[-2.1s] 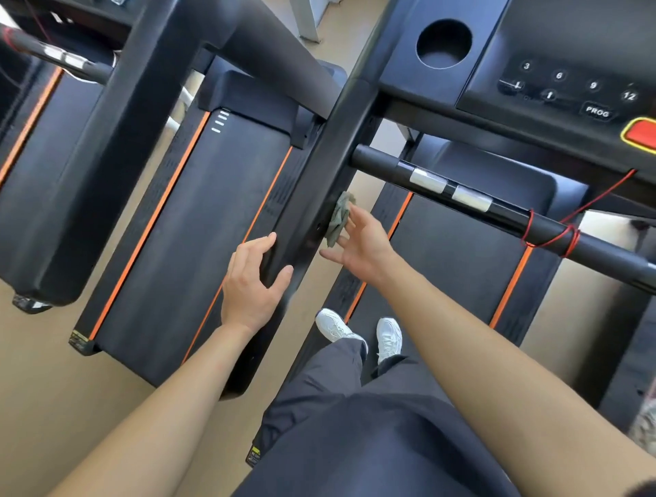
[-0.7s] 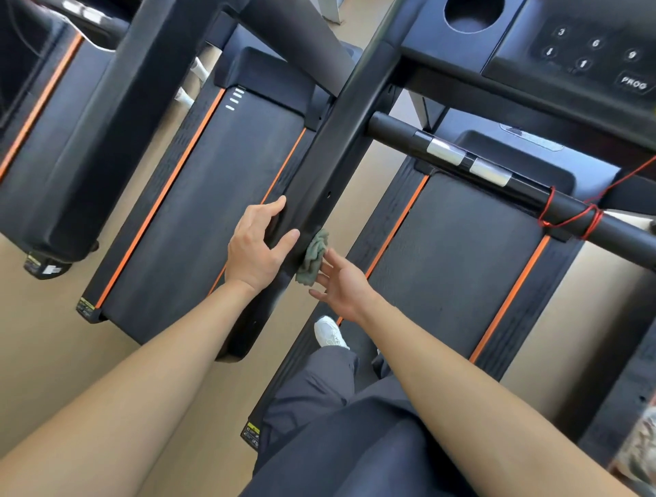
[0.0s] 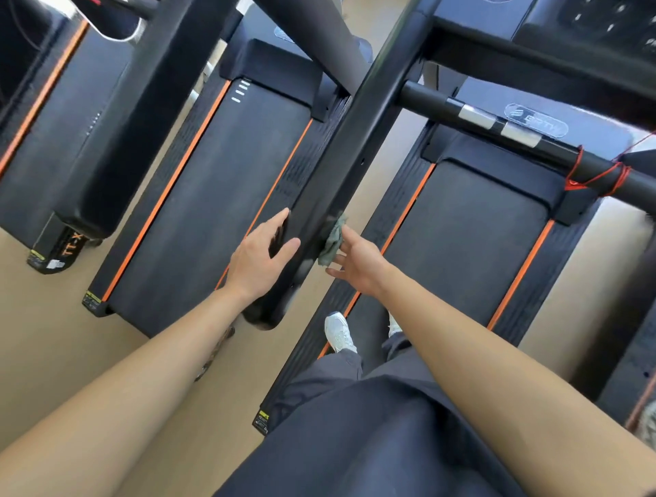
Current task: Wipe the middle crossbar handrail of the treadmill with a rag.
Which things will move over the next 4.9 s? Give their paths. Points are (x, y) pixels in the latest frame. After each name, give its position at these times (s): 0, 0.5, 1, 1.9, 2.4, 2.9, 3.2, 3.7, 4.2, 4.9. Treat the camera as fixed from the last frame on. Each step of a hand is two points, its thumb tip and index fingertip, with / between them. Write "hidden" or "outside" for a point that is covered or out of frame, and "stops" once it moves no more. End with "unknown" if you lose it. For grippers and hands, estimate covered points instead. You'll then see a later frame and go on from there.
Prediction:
green rag: (332, 242) (296, 309) (309, 274) (351, 186) (309, 207) (332, 134) (377, 145) (451, 171) (463, 141) (494, 122)
left hand: (294, 239)/(285, 209) (291, 242)/(285, 213) (290, 243)/(286, 213) (289, 245)/(281, 216) (289, 251)/(279, 234) (287, 251)/(277, 235) (291, 240)/(287, 221) (459, 200)/(452, 172) (428, 114)/(436, 107) (478, 100)/(472, 101)
right hand: (339, 226)/(323, 231) (305, 295)/(293, 302) (305, 284)/(309, 264) (336, 210)/(350, 183) (333, 244)/(304, 222) (352, 159)/(333, 146) (386, 156)/(383, 168) (462, 202)/(443, 177) (514, 158)/(503, 150) (522, 129)/(519, 113)

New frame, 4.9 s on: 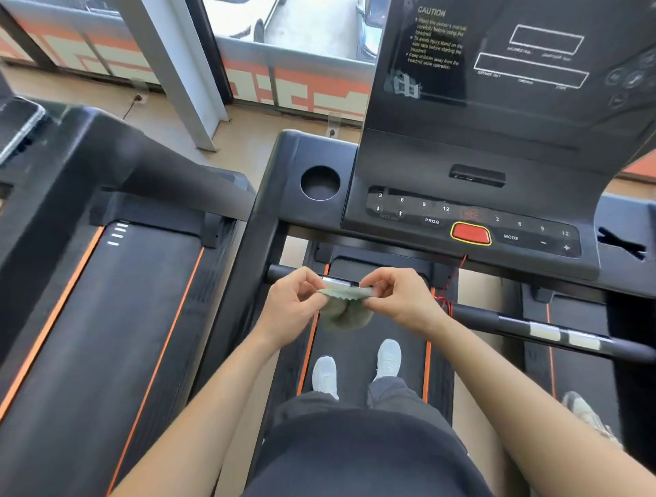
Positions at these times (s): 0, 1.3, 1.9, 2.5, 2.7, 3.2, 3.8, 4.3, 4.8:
green rag: (345, 306) (330, 290) (412, 308) (388, 301) (353, 293) (314, 287) (314, 284) (317, 285) (397, 307)
left hand: (327, 295)/(323, 296) (318, 301)/(325, 271) (399, 320)/(404, 288) (371, 312)/(378, 280) (331, 302)/(340, 271) (303, 312)/(304, 308) (272, 274)/(279, 273) (293, 275)/(300, 271) (400, 303)/(405, 305)
right hand: (369, 303)/(362, 293) (332, 305)/(341, 281) (424, 323)/(426, 299) (400, 319)/(400, 294) (363, 309)/(363, 281) (321, 280)/(310, 274) (275, 266)/(277, 267) (325, 291)/(313, 272) (409, 314)/(393, 287)

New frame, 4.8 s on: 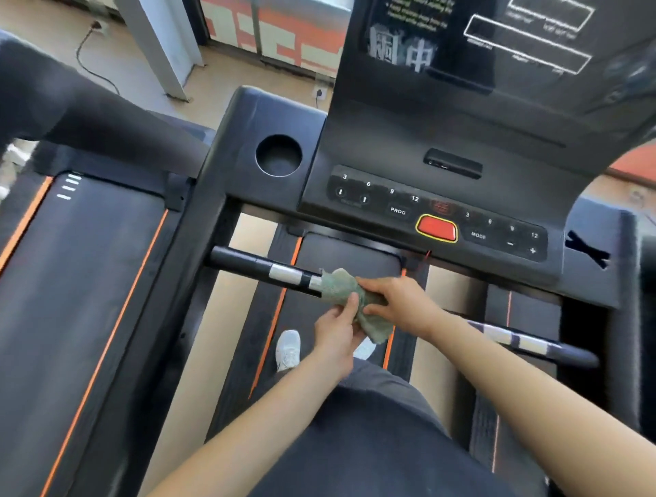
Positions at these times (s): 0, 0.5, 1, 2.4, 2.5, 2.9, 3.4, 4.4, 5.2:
green rag: (354, 300) (386, 301) (419, 322) (444, 316) (442, 316) (453, 323) (441, 320) (575, 362) (510, 344)
left hand: (356, 297)/(362, 298) (382, 318)/(384, 323) (419, 309)/(427, 295) (405, 322)/(412, 316) (400, 320)/(404, 315) (449, 322)/(465, 307) (432, 319)/(431, 313) (589, 359)/(570, 351) (502, 341)/(498, 337)
right hand: (365, 309)/(352, 279) (402, 331)/(399, 319) (423, 335)/(436, 332) (437, 324)/(438, 323) (434, 322)/(435, 322) (453, 335)/(454, 329) (432, 327)/(433, 317) (571, 368)/(572, 359) (489, 341)/(503, 337)

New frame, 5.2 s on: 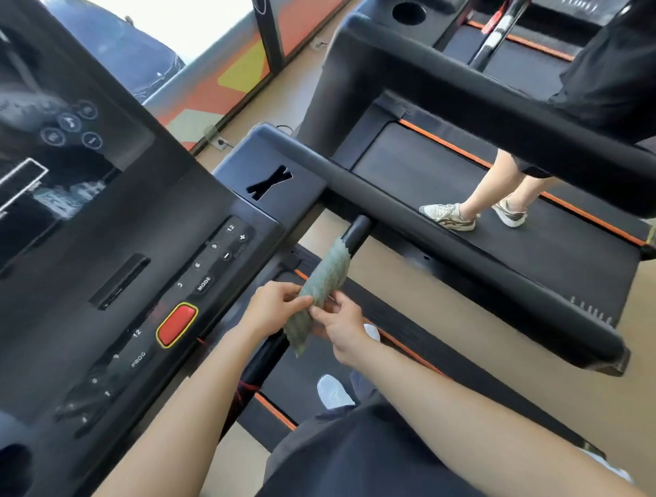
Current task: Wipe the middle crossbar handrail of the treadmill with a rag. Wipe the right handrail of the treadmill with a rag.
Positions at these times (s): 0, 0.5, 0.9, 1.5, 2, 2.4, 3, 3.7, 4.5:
green rag: (319, 290) (283, 336) (284, 337) (342, 255) (345, 221) (333, 178) (287, 159) (271, 173) (261, 166)
left hand: (311, 299)/(310, 297) (259, 361)/(258, 342) (264, 353)/(257, 363) (325, 251)/(324, 247) (337, 214)/(331, 213) (324, 189)/(325, 166) (286, 156)/(273, 139) (278, 188)/(251, 181) (263, 166)/(234, 149)
right hand: (309, 309)/(311, 292) (269, 374)/(269, 355) (289, 342)/(289, 328) (356, 251)/(363, 237) (366, 204)/(362, 200) (348, 189)/(345, 163) (299, 160)/(292, 136) (291, 183)/(274, 166) (268, 163)/(254, 141)

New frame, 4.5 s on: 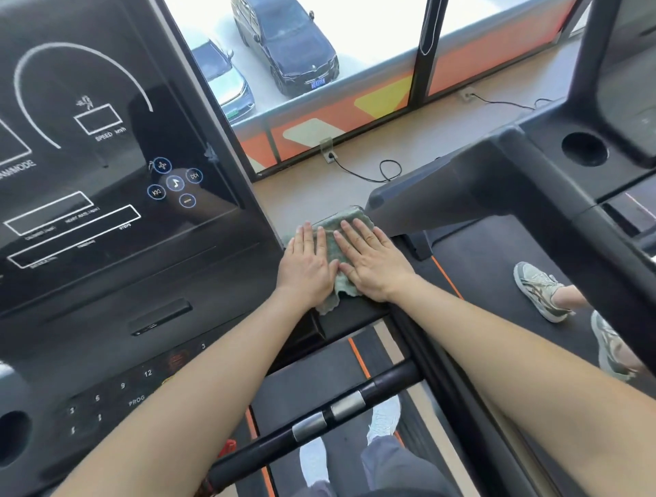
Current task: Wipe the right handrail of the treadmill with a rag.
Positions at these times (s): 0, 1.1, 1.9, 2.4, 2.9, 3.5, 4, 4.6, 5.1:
green rag: (334, 256) (374, 286) (443, 384) outside outside outside outside outside (455, 391)
left hand: (336, 257)/(317, 226) (379, 311)/(370, 269) (425, 391)/(457, 356) outside/(538, 484) outside outside outside outside (455, 373)/(447, 349)
right hand: (340, 261)/(340, 227) (386, 322)/(404, 278) (438, 416)/(481, 379) outside outside outside outside outside (477, 407)/(476, 379)

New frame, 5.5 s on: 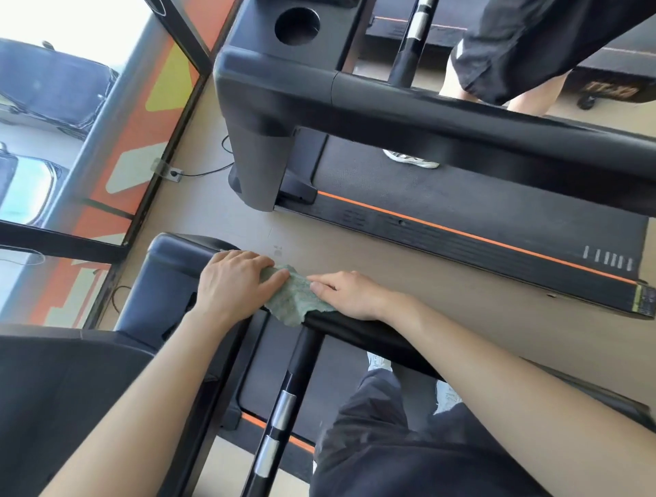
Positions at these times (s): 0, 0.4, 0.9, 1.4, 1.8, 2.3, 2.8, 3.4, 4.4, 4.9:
green rag: (293, 295) (329, 309) (446, 352) (570, 400) (628, 428) (625, 423) (528, 405) (408, 353) (415, 356) (500, 393)
left hand: (283, 270)/(268, 270) (320, 278)/(301, 280) (444, 331)/(411, 316) (571, 388)/(529, 359) (654, 438)/(617, 397) (590, 447)/(590, 447) (529, 443)/(525, 417) (402, 371)/(385, 347) (416, 371)/(387, 349) (499, 406)/(475, 377)
right hand: (312, 284)/(305, 278) (350, 297)/(342, 294) (478, 352)/(456, 333) (607, 405)/(571, 373) (649, 443)/(631, 406) (643, 475)/outside (574, 441)/(549, 409) (458, 390)/(414, 355) (458, 386)/(405, 357) (544, 424)/(498, 393)

